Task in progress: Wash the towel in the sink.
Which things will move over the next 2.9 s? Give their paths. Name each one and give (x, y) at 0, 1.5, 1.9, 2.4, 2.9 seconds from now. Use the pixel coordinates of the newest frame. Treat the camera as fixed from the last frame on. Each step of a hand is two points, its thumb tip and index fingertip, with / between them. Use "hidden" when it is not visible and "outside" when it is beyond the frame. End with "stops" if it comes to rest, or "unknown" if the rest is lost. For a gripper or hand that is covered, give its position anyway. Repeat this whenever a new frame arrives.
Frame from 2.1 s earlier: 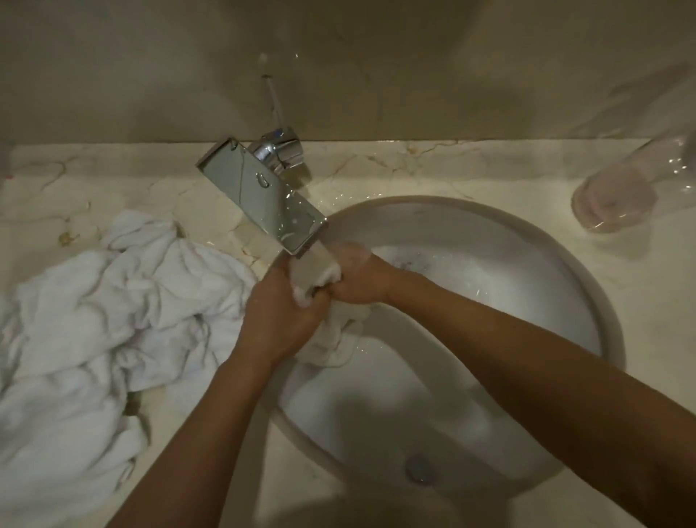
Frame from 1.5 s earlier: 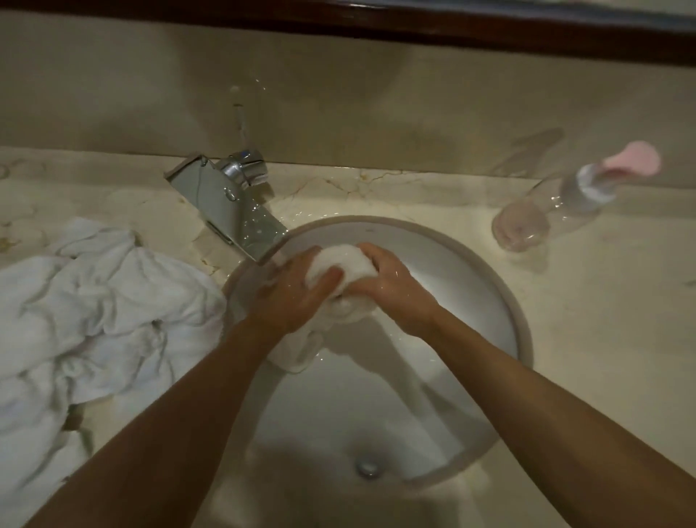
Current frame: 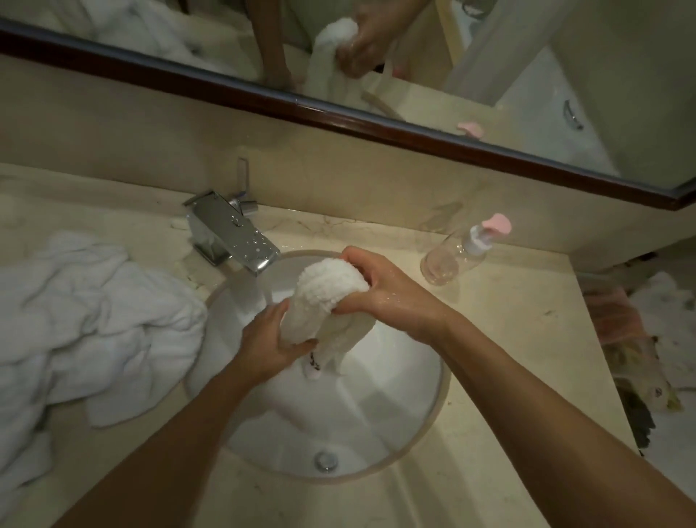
white towel with red logo: (324, 305) (299, 321) (327, 320) (303, 345) (294, 349)
left hand: (322, 339)/(303, 309) (300, 354)/(231, 291) (322, 319)/(323, 275) (287, 303)/(307, 304) (289, 310)/(293, 327)
right hand: (325, 311)/(336, 286) (309, 340)/(302, 315) (342, 316)/(325, 298) (333, 331)/(306, 345) (304, 324)/(293, 326)

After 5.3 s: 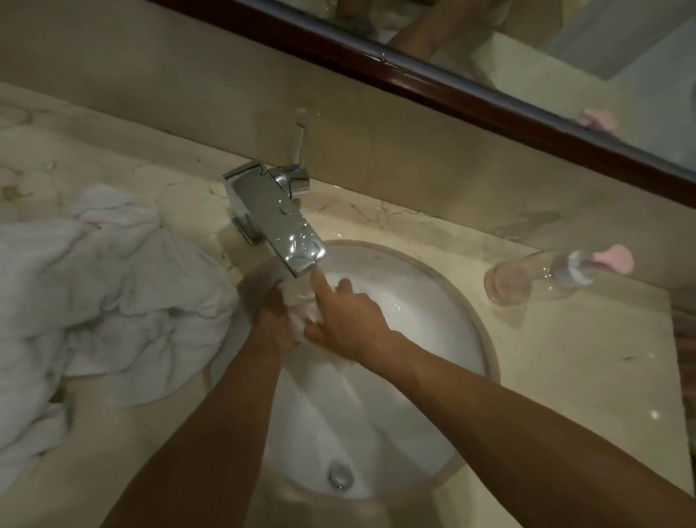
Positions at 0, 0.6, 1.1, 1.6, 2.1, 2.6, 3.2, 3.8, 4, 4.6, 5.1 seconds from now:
white towel with red logo: (300, 307) (270, 331) (353, 318) (376, 340) (374, 352) (383, 382) (354, 420) (369, 388) (370, 384) (384, 423) (365, 361)
left hand: (290, 278)/(313, 283) (251, 314)/(277, 312) (324, 319)/(308, 309) (358, 189)/(344, 162) (337, 191)/(297, 166) (346, 350)/(339, 319) (348, 339)/(349, 337) (356, 325)/(358, 328) (360, 320)/(353, 320) (400, 409)/(384, 366) (334, 332)/(356, 330)
right hand: (305, 320)/(310, 265) (256, 296)/(270, 276) (352, 307)/(367, 274) (390, 326)/(387, 300) (389, 333)/(391, 319) (413, 374)/(391, 348) (367, 495)/(356, 431) (362, 427)/(393, 400) (369, 421)/(395, 387) (422, 386)/(381, 390) (403, 319)/(413, 346)

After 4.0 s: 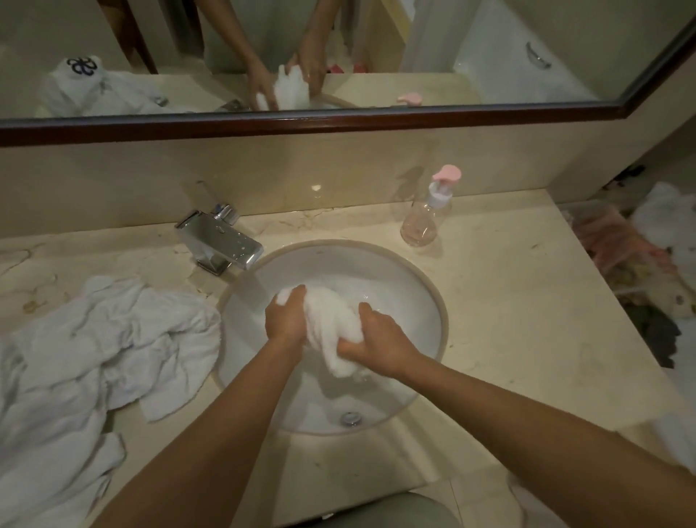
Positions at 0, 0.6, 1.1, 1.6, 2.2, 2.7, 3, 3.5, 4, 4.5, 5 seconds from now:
white towel with red logo: (332, 327) (338, 334) (319, 310) (333, 316) (347, 316) (330, 302) (324, 306) (333, 313) (335, 321) (322, 303) (327, 301)
left hand: (306, 286)/(306, 293) (325, 302)/(321, 296) (295, 304)/(309, 297) (316, 300)/(331, 304) (344, 282)/(339, 272) (288, 270)/(298, 267) (279, 282)/(287, 278) (306, 276)/(300, 267) (330, 285)/(327, 262) (284, 266)/(298, 266) (289, 272)/(301, 274)
right hand: (335, 346)/(351, 322) (356, 302)/(338, 324) (325, 265)/(343, 282) (335, 271)/(358, 286) (348, 303)/(349, 327) (351, 287)/(353, 305) (354, 281)/(357, 302) (335, 290)/(326, 310) (342, 301)/(330, 326) (358, 286)/(361, 308) (363, 279)/(368, 300)

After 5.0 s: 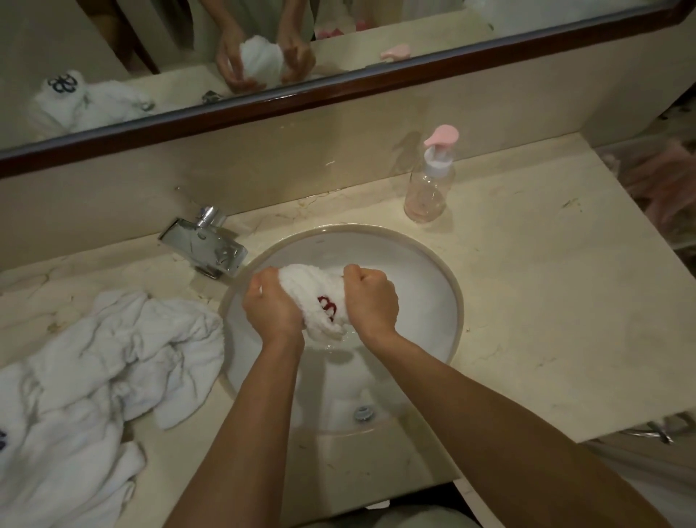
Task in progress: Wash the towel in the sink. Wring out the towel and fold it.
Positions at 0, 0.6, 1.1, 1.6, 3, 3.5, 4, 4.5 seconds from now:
white towel with red logo: (316, 299) (337, 306) (340, 309) (498, 314) (658, 293) outside outside outside
left hand: (273, 273)/(286, 274) (303, 287)/(305, 289) (300, 303)/(312, 291) (441, 292)/(452, 287) (630, 271)/(640, 274) outside outside outside
right hand: (355, 270)/(359, 295) (357, 264)/(360, 275) (373, 333)/(371, 298) (558, 355)/(557, 344) (666, 279)/(683, 236) outside outside outside

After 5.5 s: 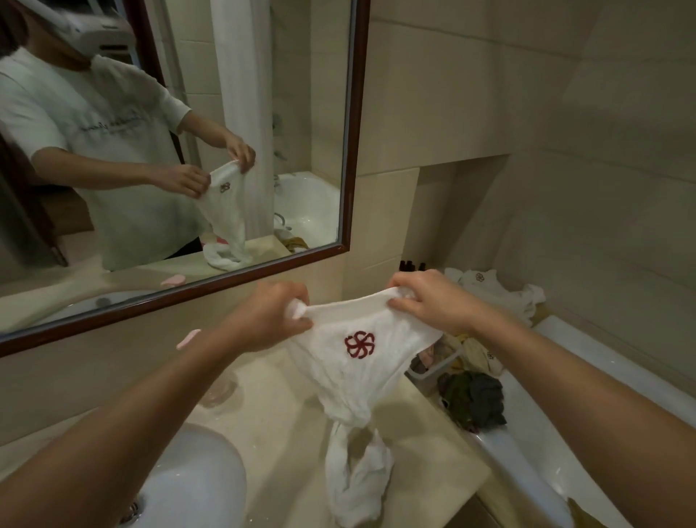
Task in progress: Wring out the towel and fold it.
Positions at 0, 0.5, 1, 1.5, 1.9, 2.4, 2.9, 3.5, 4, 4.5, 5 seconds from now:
white towel with red logo: (355, 381) (363, 381) (360, 376) (351, 339) (339, 326) (332, 259) (326, 463) (332, 454) (329, 444) (333, 448) (326, 447)
left hand: (311, 320)/(304, 314) (315, 309)/(321, 315) (323, 323)/(328, 321) (302, 282)/(303, 281) (272, 261)/(275, 267) (265, 207)/(258, 187) (251, 485)/(249, 485) (325, 421)/(311, 402) (304, 400)/(313, 380) (299, 381)/(290, 387) (287, 372)/(271, 375)
right hand: (384, 298)/(384, 296) (433, 306)/(424, 317) (408, 324)/(414, 327) (404, 290)/(422, 280) (384, 315)/(414, 289) (436, 185)/(433, 158) (381, 456)/(396, 451) (367, 414)/(369, 411) (298, 411)/(298, 373) (305, 403)/(315, 398) (309, 396)/(307, 398)

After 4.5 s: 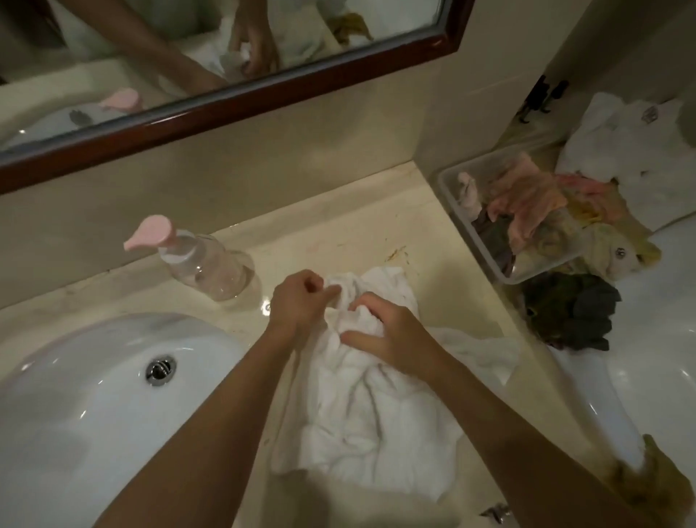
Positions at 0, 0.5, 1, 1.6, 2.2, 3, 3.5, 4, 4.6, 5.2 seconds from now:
white towel with red logo: (375, 397) (366, 391) (363, 388) (365, 392) (360, 403) (402, 410) (391, 408) (375, 387) (381, 386) (384, 389)
left hand: (336, 286)/(323, 294) (319, 276)/(296, 271) (284, 288)/(262, 278) (284, 298)/(281, 285) (289, 298)/(305, 300) (397, 298)/(397, 311) (361, 349)/(349, 355) (354, 265)/(347, 280) (379, 269)/(380, 269) (381, 267)/(379, 267)
right hand: (341, 335)/(357, 326) (348, 319)/(346, 319) (346, 314)/(346, 311) (338, 304)/(326, 302) (294, 299)/(306, 316) (475, 362)/(489, 370) (440, 361)/(453, 353) (405, 296)/(397, 281) (405, 290)/(412, 275) (409, 270)/(411, 266)

